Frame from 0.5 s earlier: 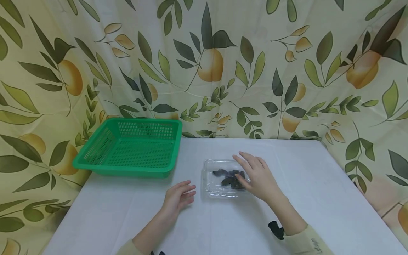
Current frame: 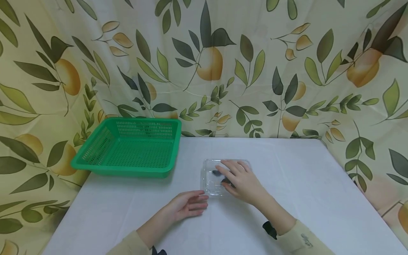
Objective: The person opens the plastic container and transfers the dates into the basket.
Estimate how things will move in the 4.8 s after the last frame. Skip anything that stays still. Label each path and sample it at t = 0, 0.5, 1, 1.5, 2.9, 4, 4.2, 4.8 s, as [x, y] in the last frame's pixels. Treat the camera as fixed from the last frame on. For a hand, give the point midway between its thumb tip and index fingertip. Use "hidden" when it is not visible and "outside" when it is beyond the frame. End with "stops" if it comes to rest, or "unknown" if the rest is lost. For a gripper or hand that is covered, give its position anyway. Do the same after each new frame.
right hand: [227, 175] [216, 185] [214, 188] [214, 189] [214, 190] [214, 189] [215, 189] [218, 173]

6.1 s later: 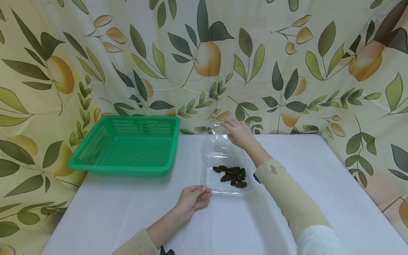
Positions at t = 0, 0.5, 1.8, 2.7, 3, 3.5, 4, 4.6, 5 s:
left hand: [215, 187] [215, 187] [214, 187] [213, 188] [214, 174] [228, 172] [232, 176] stops
right hand: [231, 129] [229, 134] [267, 165] [260, 174] stops

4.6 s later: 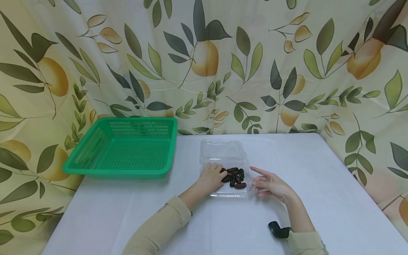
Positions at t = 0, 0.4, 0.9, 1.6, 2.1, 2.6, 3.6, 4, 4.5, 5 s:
dark brown date: [226, 178] [227, 178] [227, 173] [197, 145] [166, 140] [157, 146] [154, 161] stops
left hand: [231, 179] [231, 178] [231, 170] [202, 146] [172, 142] [163, 146] [165, 147] [178, 140] [207, 156] [223, 167]

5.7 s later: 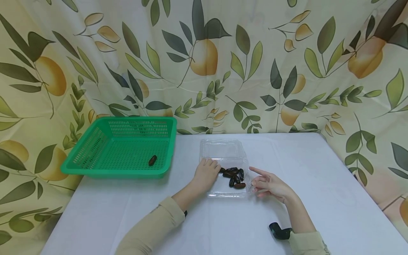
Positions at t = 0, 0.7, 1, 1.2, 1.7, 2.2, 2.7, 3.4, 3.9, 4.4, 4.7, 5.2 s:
dark brown date: [216, 172] [218, 173] [218, 175] [218, 175] [221, 172] [221, 167] [204, 152] [167, 144] [151, 144] [145, 145] [144, 148] [144, 154]
left hand: [225, 171] [222, 172] [224, 173] [223, 173] [227, 172] [227, 166] [209, 152] [174, 145] [158, 146] [152, 146] [151, 148] [150, 151]

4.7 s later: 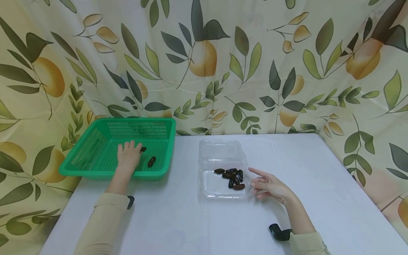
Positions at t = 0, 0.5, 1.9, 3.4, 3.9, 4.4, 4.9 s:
dark brown date: [143, 149] [143, 155] [142, 159] stops
left hand: [150, 149] [149, 153] [188, 147] [227, 171] stops

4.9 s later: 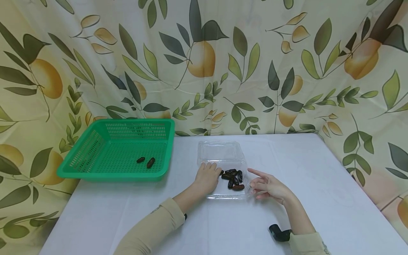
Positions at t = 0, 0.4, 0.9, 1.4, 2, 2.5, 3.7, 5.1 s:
dark brown date: [221, 173] [221, 173] [221, 173] [221, 173] [222, 173] [223, 171] [204, 150] [157, 149]
left hand: [226, 174] [226, 174] [223, 174] [225, 175] [225, 174] [225, 173] [209, 153] [164, 150]

